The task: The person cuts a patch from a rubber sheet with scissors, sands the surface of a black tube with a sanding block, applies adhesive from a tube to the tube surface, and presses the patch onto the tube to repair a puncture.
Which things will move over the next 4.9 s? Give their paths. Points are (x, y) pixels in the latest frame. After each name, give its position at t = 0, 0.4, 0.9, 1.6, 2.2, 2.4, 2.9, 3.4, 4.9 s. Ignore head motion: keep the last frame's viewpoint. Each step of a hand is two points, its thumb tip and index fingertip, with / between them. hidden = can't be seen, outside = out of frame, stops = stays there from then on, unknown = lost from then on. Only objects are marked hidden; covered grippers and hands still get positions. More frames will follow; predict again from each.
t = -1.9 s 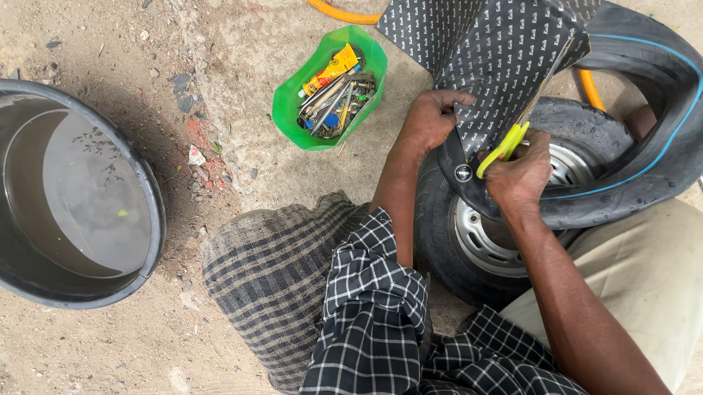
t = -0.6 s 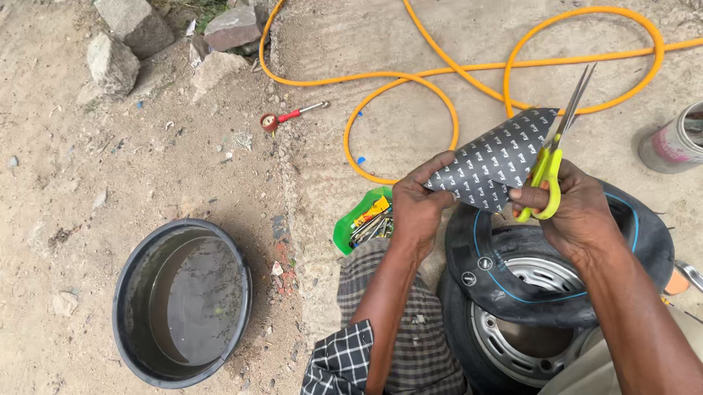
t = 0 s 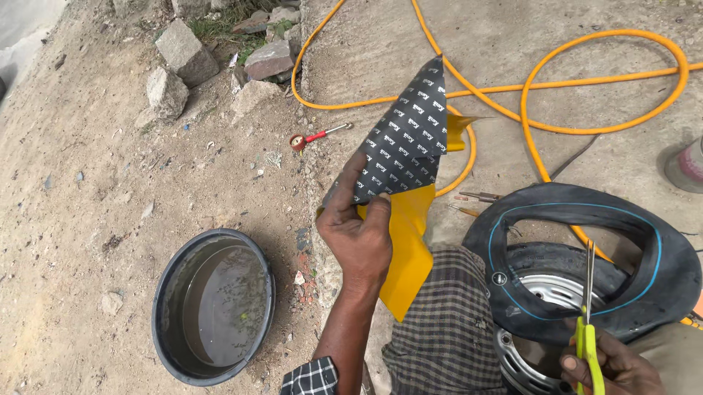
scissors with yellow-green handles: (587, 320) (575, 341) outside (513, 384) (517, 388) (521, 384) (518, 378) stops
black printed rubber sheet with yellow back: (404, 176) (411, 243) (430, 275) (438, 282) stops
left hand: (379, 195)/(360, 150) (433, 305)/(406, 266) (461, 334)/(441, 296) (487, 345)/(471, 308) (487, 343)/(474, 310) stops
right hand: (567, 358)/(573, 329) (560, 389)/(558, 357) outside outside outside outside/(516, 392) outside/(518, 389) outside/(520, 387) outside/(520, 391)

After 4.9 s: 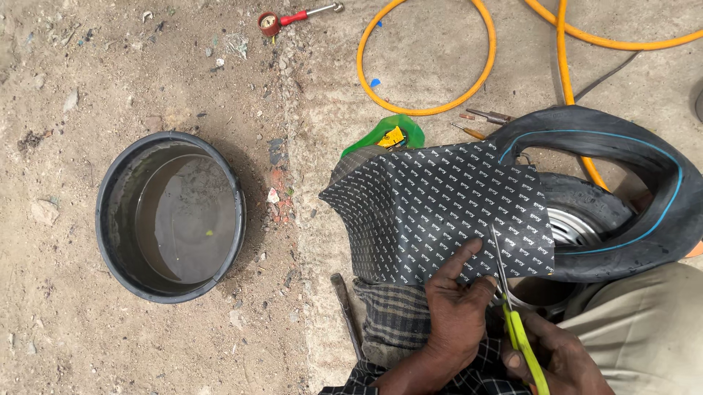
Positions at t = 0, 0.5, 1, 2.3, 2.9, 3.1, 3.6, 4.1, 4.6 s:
scissors with yellow-green handles: (507, 305) (496, 314) (491, 355) (445, 333) (442, 319) (442, 320) (439, 316) (439, 317) (472, 325)
black printed rubber sheet with yellow back: (442, 214) (417, 210) (408, 212) (407, 216) (406, 215) (408, 214) (408, 215) (409, 215) (429, 163)
left hand: (490, 282)/(482, 245) (412, 277)/(414, 258) (397, 297)/(396, 276) (404, 301)/(405, 281) (404, 296)/(405, 279) (405, 297)/(406, 279) (403, 296)/(404, 277) (403, 295)/(404, 274) (412, 238)/(419, 200)
right hand: (509, 357)/(502, 316) (522, 351)/(495, 325) (520, 384)/(499, 364) (451, 373)/(442, 353) (452, 359)/(445, 349) (454, 372)/(435, 348) (445, 363)/(438, 345) (454, 365)/(440, 347) (494, 337)/(477, 336)

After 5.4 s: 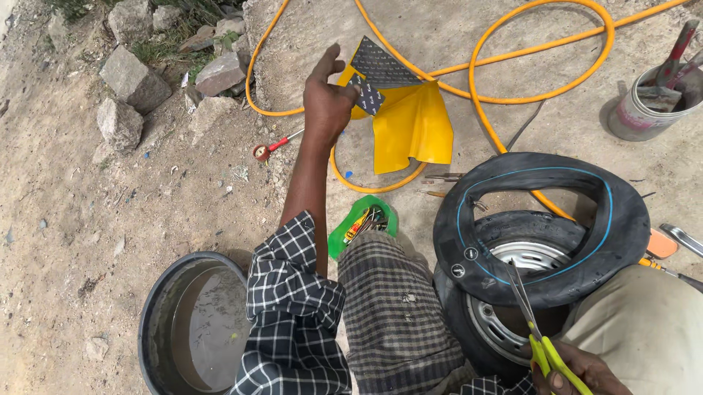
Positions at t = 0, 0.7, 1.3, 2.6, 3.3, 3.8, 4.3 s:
scissors with yellow-green handles: (535, 332) (563, 377) (536, 363) (543, 377) (595, 361) (557, 264) (526, 249)
black printed rubber sheet with yellow back: (401, 110) (430, 137) stops
small black printed rubber patch: (366, 95) (477, 338) (471, 337) (470, 348) (471, 346) (448, 248) (497, 273)
left hand: (354, 94)/(335, 49) (478, 332)/(483, 320) (490, 342)/(495, 331) (493, 366)/(496, 349) (489, 362)/(492, 354) (442, 237)/(441, 229) (487, 258)/(486, 255)
right hand: (547, 368)/(531, 345) outside/(578, 362) outside/(536, 338) outside/(543, 356) outside/(593, 354) (540, 287)/(550, 280) (507, 277)/(518, 258)

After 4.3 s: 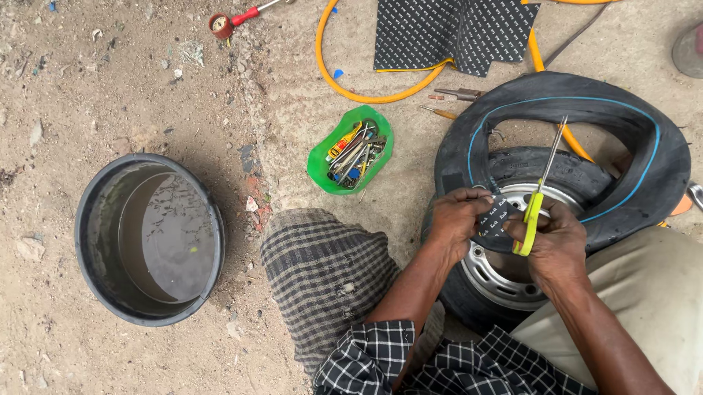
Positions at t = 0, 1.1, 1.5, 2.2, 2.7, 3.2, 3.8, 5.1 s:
scissors with yellow-green handles: (538, 194) (627, 259) (535, 198) (502, 188) (493, 188) (493, 187) (451, 203) (549, 205)
small black printed rubber patch: (497, 216) (553, 301) (492, 250) (479, 250) (472, 245) (463, 244) (444, 241) (473, 231)
black inner tube with blue stripe: (562, 162) (533, 196) (510, 198) (497, 193) (496, 193) (494, 194) (490, 191) (487, 187)
left hand: (489, 198)/(487, 194) (436, 215)/(446, 212) (426, 236)/(433, 242) (431, 249)/(427, 222) (442, 241)/(435, 234) (435, 239)/(430, 237) (420, 248)/(438, 229) (475, 225)/(472, 219)
right hand: (509, 223)/(524, 203) (578, 311)/(587, 259) (523, 255)/(520, 211) (502, 243)/(494, 206) (487, 237)/(487, 207) (485, 238)/(485, 205) (459, 241)/(456, 194) (532, 257)/(538, 203)

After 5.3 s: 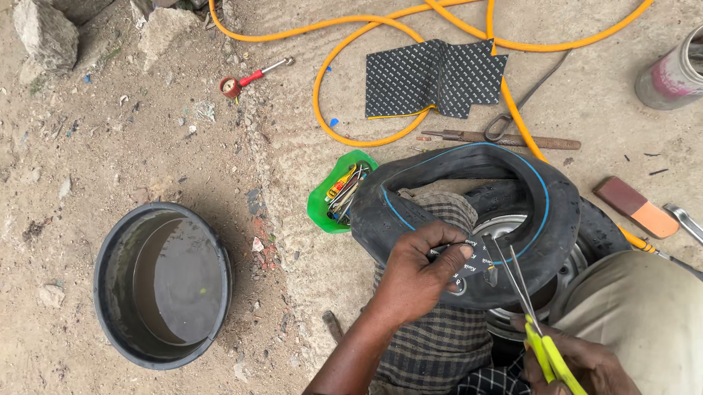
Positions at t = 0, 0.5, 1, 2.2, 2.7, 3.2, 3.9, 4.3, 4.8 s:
scissors with yellow-green handles: (532, 321) (533, 316) (531, 314) (527, 304) (529, 299) (526, 287) (545, 302) (589, 302) (521, 313)
small black printed rubber patch: (471, 258) (498, 266) (502, 266) (499, 270) (502, 273) (503, 273) (502, 288) (499, 269) (494, 275)
left hand: (468, 251)/(468, 247) (501, 255)/(502, 256) (500, 255)/(504, 256) (503, 256)/(506, 256) (509, 260)/(512, 262) (509, 258)/(512, 260) (512, 277)/(517, 274) (503, 261)/(504, 256) (492, 258)/(494, 259)
right hand: (555, 354)/(524, 328) (536, 371)/(524, 314) (529, 367)/(520, 306) (522, 356)/(521, 303) (518, 353)/(517, 296) (526, 348)/(531, 299) (546, 368)/(547, 292) (560, 364)/(576, 296) (503, 368)/(528, 309)

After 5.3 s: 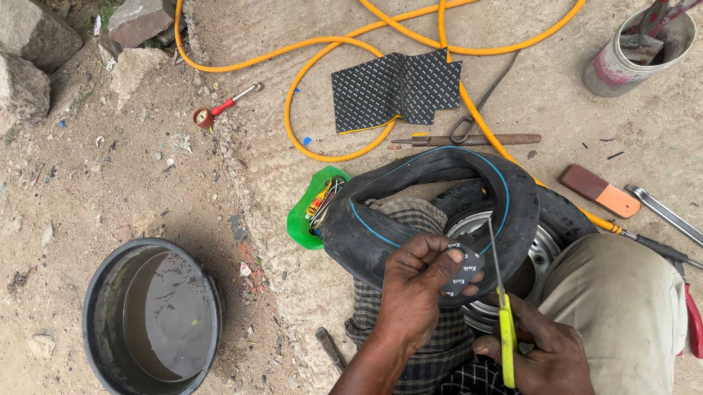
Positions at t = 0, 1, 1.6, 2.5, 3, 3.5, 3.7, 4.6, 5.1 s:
small black printed rubber patch: (462, 271) (355, 331) (441, 340) (563, 209) (557, 207) stops
black inner tube with blue stripe: (429, 225) (429, 225) (429, 225) (422, 225) (428, 224) (449, 210) (441, 229) (415, 237) (416, 246)
brown and orange sanding block: (600, 191) (600, 191) (600, 191) (600, 191) (599, 193) (609, 166) (614, 250) (375, 271) (368, 227)
left hand: (458, 252)/(461, 255) (356, 322)/(361, 313) (421, 323)/(414, 317) (347, 273)/(360, 277) (390, 311)/(371, 295) (433, 282)/(393, 249) (420, 307)/(387, 259) (442, 330)/(433, 304) (442, 330)/(435, 301)
right hand: (475, 350)/(499, 294) (605, 324)/(631, 313) (486, 340)/(484, 318) (575, 210)/(576, 205) (599, 213)/(613, 189) (573, 235)/(590, 205) (563, 264)/(572, 232) (423, 292)/(404, 250) (423, 262)/(410, 226)

